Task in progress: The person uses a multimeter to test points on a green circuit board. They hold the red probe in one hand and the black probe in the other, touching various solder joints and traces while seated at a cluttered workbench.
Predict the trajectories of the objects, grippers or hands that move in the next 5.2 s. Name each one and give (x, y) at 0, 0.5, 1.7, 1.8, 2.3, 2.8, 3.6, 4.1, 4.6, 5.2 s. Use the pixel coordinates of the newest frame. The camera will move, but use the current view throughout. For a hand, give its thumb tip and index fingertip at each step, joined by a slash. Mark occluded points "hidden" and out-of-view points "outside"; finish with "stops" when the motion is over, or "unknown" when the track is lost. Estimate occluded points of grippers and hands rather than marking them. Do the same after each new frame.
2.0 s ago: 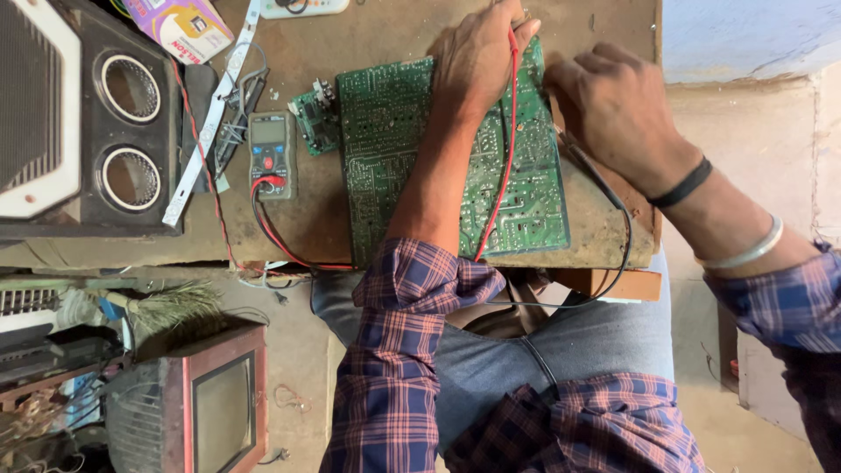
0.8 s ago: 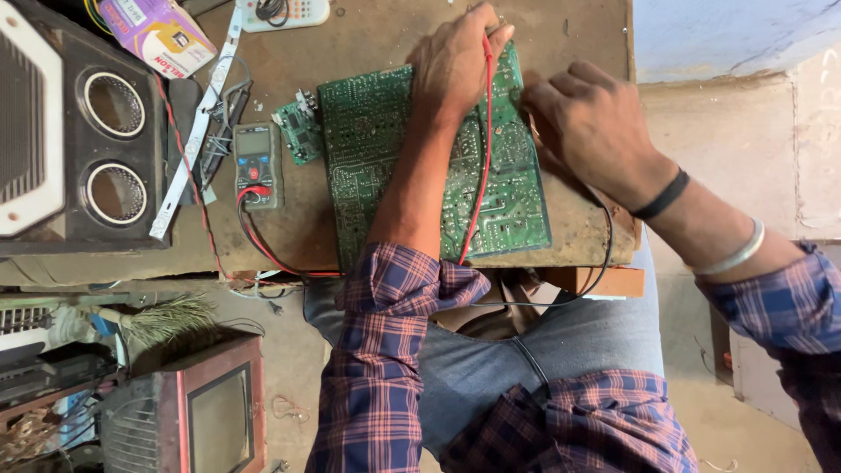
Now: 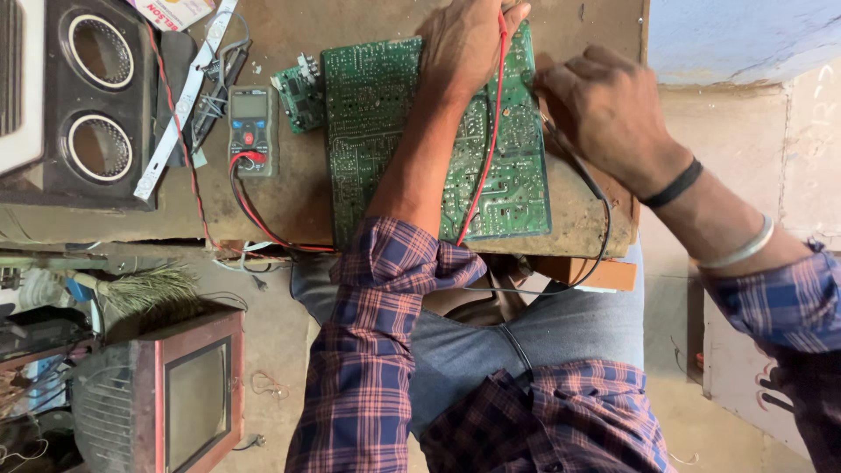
right hand: (542, 94)/(546, 83) (539, 83)/(540, 75) (542, 101)/(544, 86) (544, 115)/(546, 95) (545, 98)/(549, 86) (543, 101)/(545, 83) (543, 77)/(544, 72) (538, 74)/(543, 70) (539, 78)/(542, 72) (542, 97)/(547, 86)

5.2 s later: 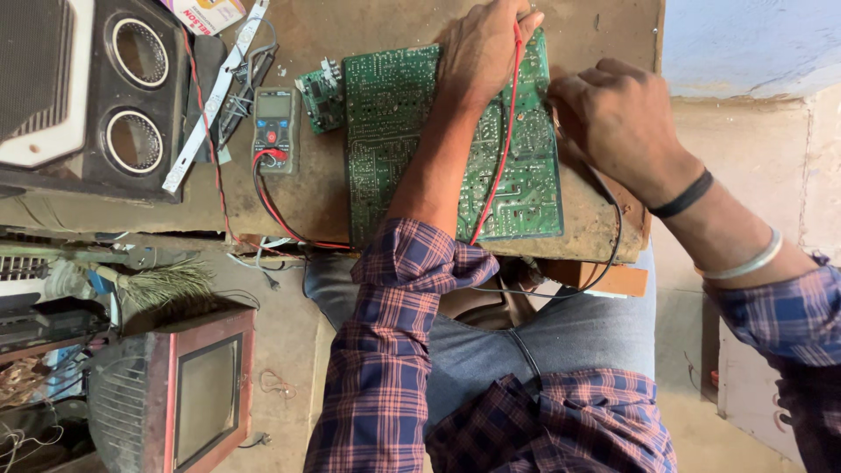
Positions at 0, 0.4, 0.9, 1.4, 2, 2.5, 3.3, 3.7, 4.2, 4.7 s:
right hand: (557, 107)/(562, 96) (552, 99)/(555, 91) (550, 96)/(551, 90) (553, 106)/(557, 99) (563, 107)/(566, 103) (563, 108)/(569, 100) (558, 89)/(560, 83) (561, 94)/(565, 90) (561, 96)/(563, 92) (558, 89)/(560, 84)

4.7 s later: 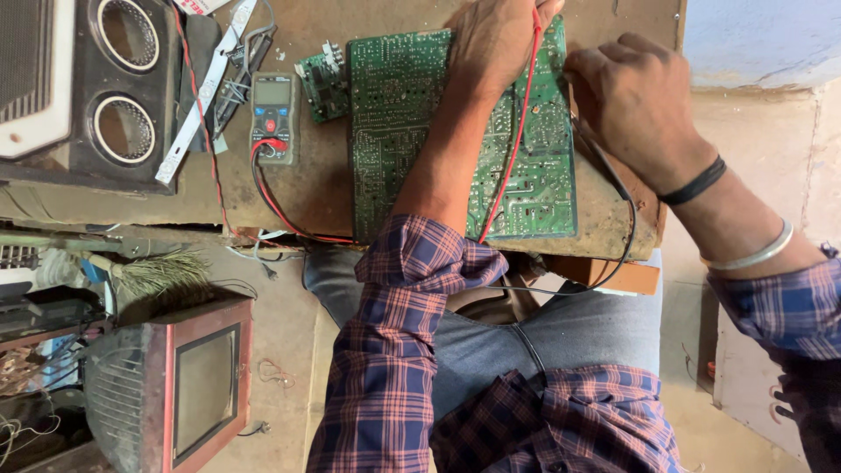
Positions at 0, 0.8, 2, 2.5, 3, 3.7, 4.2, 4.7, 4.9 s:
left hand: outside/(534, 11) outside outside/(536, 11) outside/(522, 7) outside/(522, 5) outside stops
right hand: (576, 78)/(578, 72) (575, 22)/(584, 32) (581, 66)/(585, 64) (576, 14)/(580, 16) (587, 56)/(587, 56) (570, 16)/(582, 24) (570, 14)/(580, 18) (574, 14)/(581, 16) (572, 35)/(578, 32)

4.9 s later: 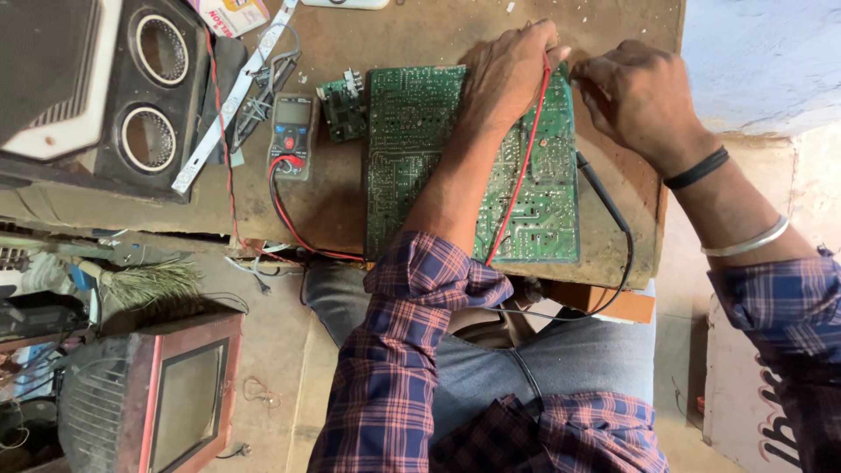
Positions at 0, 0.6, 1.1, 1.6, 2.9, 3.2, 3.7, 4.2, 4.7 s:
red multimeter probe: (545, 60) (552, 72) (564, 67) (546, 60) stops
left hand: (567, 45)/(544, 44) (583, 60)/(563, 63) (598, 52)/(578, 54) (574, 49)/(550, 53) (553, 59)/(540, 51) (547, 65)/(534, 61) (567, 55)/(548, 50) (561, 54)/(542, 54) (571, 52)/(548, 54)
right hand: (583, 83)/(589, 81) (604, 102)/(598, 75) (612, 112)/(602, 78) (600, 74)/(600, 65) (586, 79)/(586, 81) (588, 83)/(586, 84) (581, 84)/(586, 80) (580, 81)/(581, 73) (587, 111)/(584, 107)

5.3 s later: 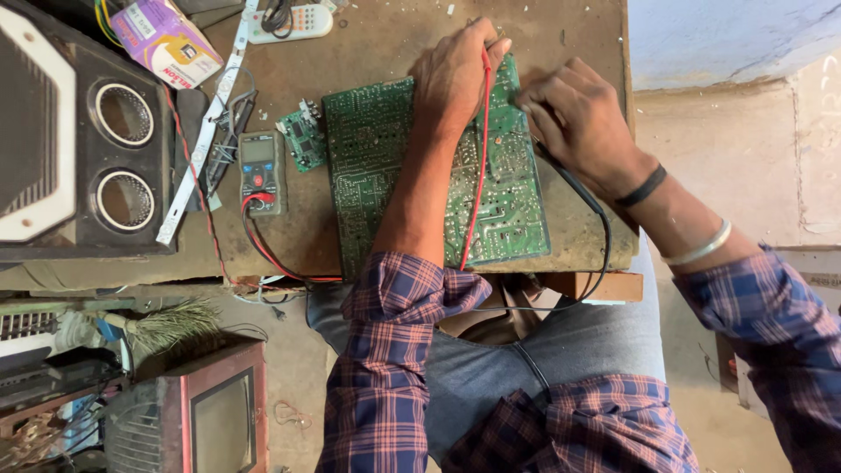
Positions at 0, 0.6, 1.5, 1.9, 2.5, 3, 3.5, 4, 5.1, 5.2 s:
small thin metal tool: hidden hidden hidden hidden (548, 115) (542, 108) (522, 124) (519, 121) stops
right hand: (527, 107)/(529, 105) (533, 128)/(535, 123) (534, 123)/(534, 118) (533, 120)/(531, 116) (550, 94)/(547, 93) (529, 114)/(535, 110) (529, 119)/(533, 117) stops

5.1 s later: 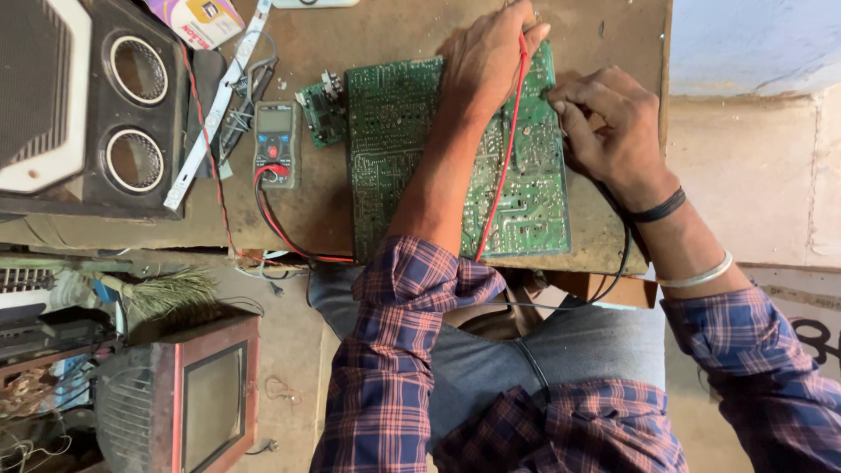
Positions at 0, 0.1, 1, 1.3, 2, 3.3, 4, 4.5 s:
small thin metal tool: (551, 101) (554, 106) (555, 109) (555, 111) (552, 110) (552, 102) (582, 97) (605, 92)
right hand: (564, 111)/(561, 107) (565, 112)/(561, 107) (570, 114)/(565, 103) (566, 115)/(564, 104) (567, 118)/(560, 110) (566, 115)/(563, 105) (590, 125)/(563, 115) (599, 102)/(597, 90)

